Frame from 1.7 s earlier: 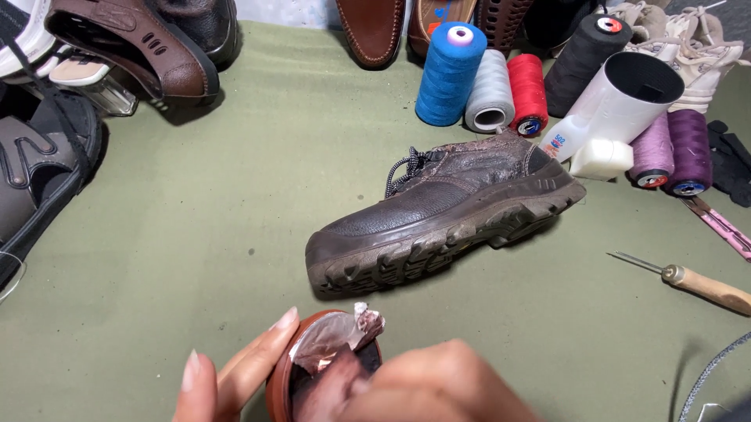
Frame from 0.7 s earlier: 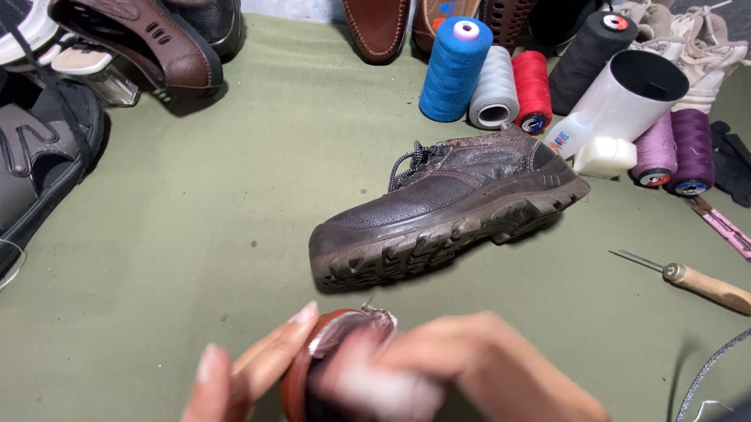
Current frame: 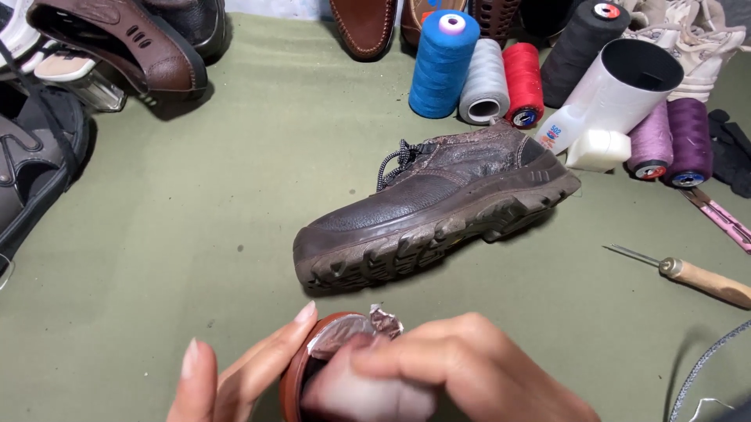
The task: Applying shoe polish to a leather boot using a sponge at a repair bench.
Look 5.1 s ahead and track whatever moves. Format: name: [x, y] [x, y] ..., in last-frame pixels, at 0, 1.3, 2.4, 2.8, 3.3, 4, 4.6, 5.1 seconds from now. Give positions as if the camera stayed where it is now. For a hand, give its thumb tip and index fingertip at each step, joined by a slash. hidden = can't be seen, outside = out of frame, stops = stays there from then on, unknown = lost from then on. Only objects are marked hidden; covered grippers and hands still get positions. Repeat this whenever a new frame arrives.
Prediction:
dark brown leather boot: [437, 213] [437, 213] [437, 213] [437, 213] [437, 213] [437, 213] [471, 227] [472, 255]
polish-stained white sponge: [361, 389] [374, 405] [340, 406] [339, 407] [471, 348] [481, 333] [477, 334] [496, 374]
round shoe polish tin with foil: [336, 368] [343, 378] [338, 394] [347, 395] [64, 331] [35, 358] stops
left hand: [218, 389]/[247, 310] [231, 383]/[340, 342] outside/[220, 315] [250, 406]/[294, 324] [149, 357]/[120, 303] [367, 291]/[295, 187] [361, 279]/[368, 212] [375, 326]/[371, 245]
right hand: outside/[390, 420] [373, 412]/[358, 397] outside [371, 407]/[370, 421] [488, 379]/[497, 370] [479, 357]/[506, 344] [478, 362]/[502, 341] [519, 401]/[522, 359]

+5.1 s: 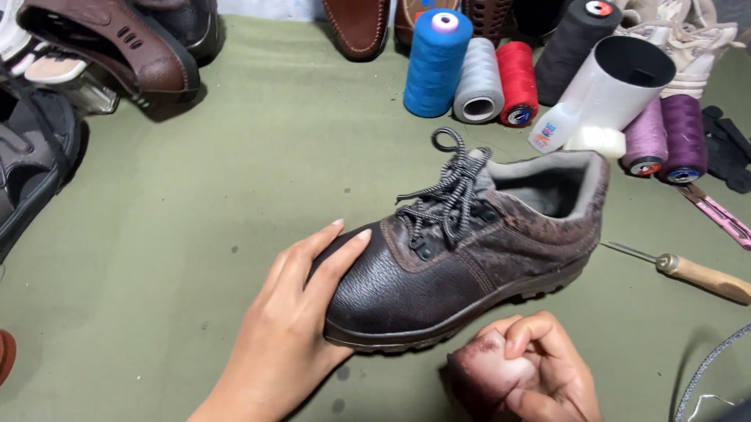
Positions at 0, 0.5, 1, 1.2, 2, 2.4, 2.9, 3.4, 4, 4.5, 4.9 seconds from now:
dark brown leather boot: [464, 250] [482, 268] [470, 270] [458, 258] [370, 234] [367, 233] [371, 218] [369, 223] stops
polish-stained white sponge: [488, 369] [489, 371] [532, 360] [538, 360] [514, 359] [508, 296] [405, 268] [395, 264] [405, 265] [412, 244] [412, 242]
left hand: [367, 322]/[361, 239] [432, 352]/[395, 219] [524, 297]/[468, 174] [503, 246]/[444, 210] [351, 186]/[324, 194] [338, 183]/[319, 211] [364, 188]/[323, 227] [359, 185]/[320, 231] [363, 185]/[324, 229] [366, 183]/[325, 226] [365, 183]/[325, 223]
right hand: [511, 395]/[514, 353] [515, 390]/[514, 345] [567, 376]/[557, 329] [571, 375]/[559, 321] [547, 370]/[521, 315] [525, 300]/[524, 245] [388, 261]/[382, 257] [375, 250]/[384, 252] [382, 255]/[393, 253] [387, 247]/[399, 239] [385, 248]/[397, 237]

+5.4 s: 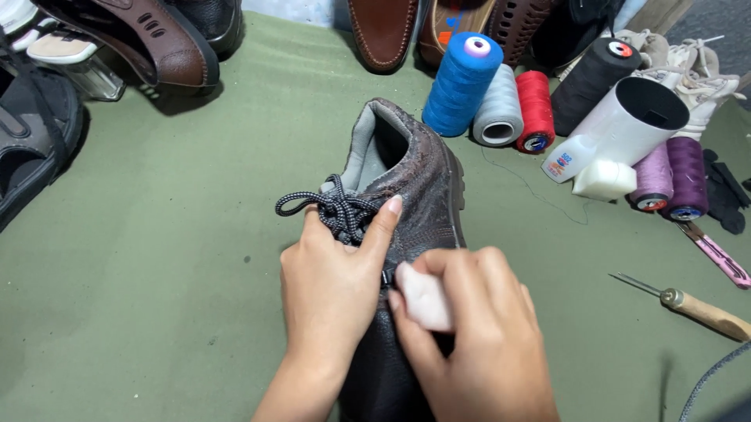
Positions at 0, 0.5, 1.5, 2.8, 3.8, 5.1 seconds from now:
dark brown leather boot: [393, 246] [398, 255] [405, 341] outside [428, 346] [434, 353]
polish-stained white sponge: [424, 297] [435, 283] [451, 380] [474, 387] outside outside
left hand: [395, 202]/[348, 240] [407, 206]/[349, 224] [423, 290]/[376, 288] outside outside/[347, 375] outside/[348, 381]
right hand: [399, 294]/[416, 271] [410, 292]/[434, 274] [426, 395]/[437, 360] [445, 395]/[460, 365] outside outside

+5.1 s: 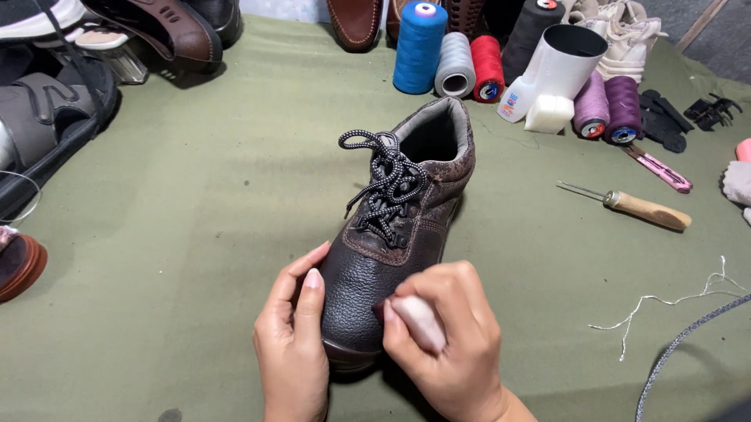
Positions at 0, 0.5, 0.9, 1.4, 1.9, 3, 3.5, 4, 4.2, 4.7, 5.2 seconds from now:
polish-stained white sponge: [414, 321] [403, 326] [427, 307] [423, 313] [417, 297] [410, 316] [344, 265] [386, 305] [343, 281] [373, 309] [392, 319]
left hand: [313, 277]/[330, 251] [320, 278]/[328, 250] [321, 278]/[329, 250] [322, 278]/[329, 250] [322, 278]/[329, 250] [319, 278]/[330, 250] [276, 279]/[324, 249] stops
right hand: [393, 302]/[405, 293] [390, 306]/[397, 293] [394, 295]/[409, 282] [391, 298]/[408, 282] [393, 286]/[412, 268] [386, 306]/[396, 288] [323, 260]/[333, 247] [357, 299]/[366, 281] [334, 279]/[337, 260] [350, 307]/[359, 285] [388, 347]/[386, 298]

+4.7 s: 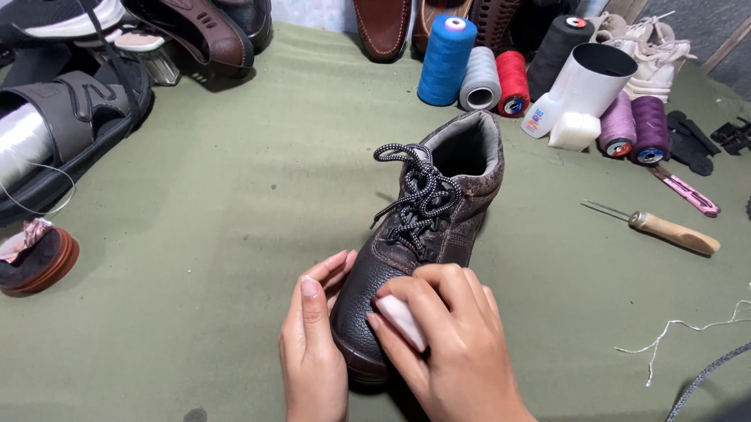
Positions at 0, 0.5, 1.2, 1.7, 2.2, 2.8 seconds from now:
polish-stained white sponge: [400, 320] [420, 331] [395, 330] [391, 330] [388, 328] [419, 312]
right hand: [377, 316]/[387, 295] [415, 359]/[415, 310] [399, 340]/[391, 322] [396, 337]/[392, 323] [394, 334]/[389, 316] [417, 328]/[415, 303]

